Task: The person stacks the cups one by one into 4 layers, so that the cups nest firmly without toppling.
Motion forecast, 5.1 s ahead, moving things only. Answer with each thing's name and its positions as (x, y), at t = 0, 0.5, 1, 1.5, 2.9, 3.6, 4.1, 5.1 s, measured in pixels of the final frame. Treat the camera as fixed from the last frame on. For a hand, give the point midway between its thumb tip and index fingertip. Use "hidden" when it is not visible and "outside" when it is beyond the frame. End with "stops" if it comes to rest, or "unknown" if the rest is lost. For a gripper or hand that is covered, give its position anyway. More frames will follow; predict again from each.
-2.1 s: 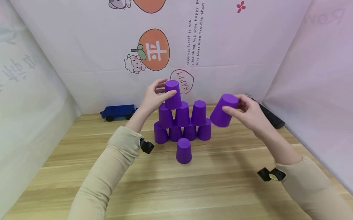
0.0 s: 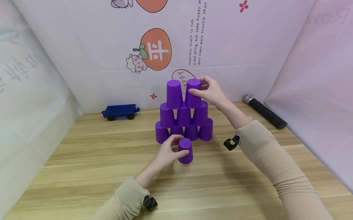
purple plastic cup: (185, 151) (186, 151) (187, 152) (179, 151) (174, 86) (182, 69) stops
left hand: (189, 144) (190, 145) (190, 146) (181, 142) (177, 73) (186, 57) stops
right hand: (196, 87) (195, 87) (197, 86) (213, 95) (210, 128) stops

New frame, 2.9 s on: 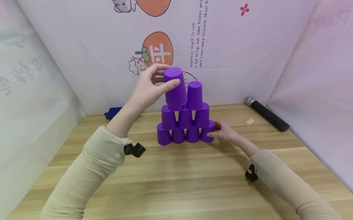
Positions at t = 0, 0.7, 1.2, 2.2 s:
purple plastic cup: (175, 88) (183, 71) stops
left hand: (179, 75) (187, 59) stops

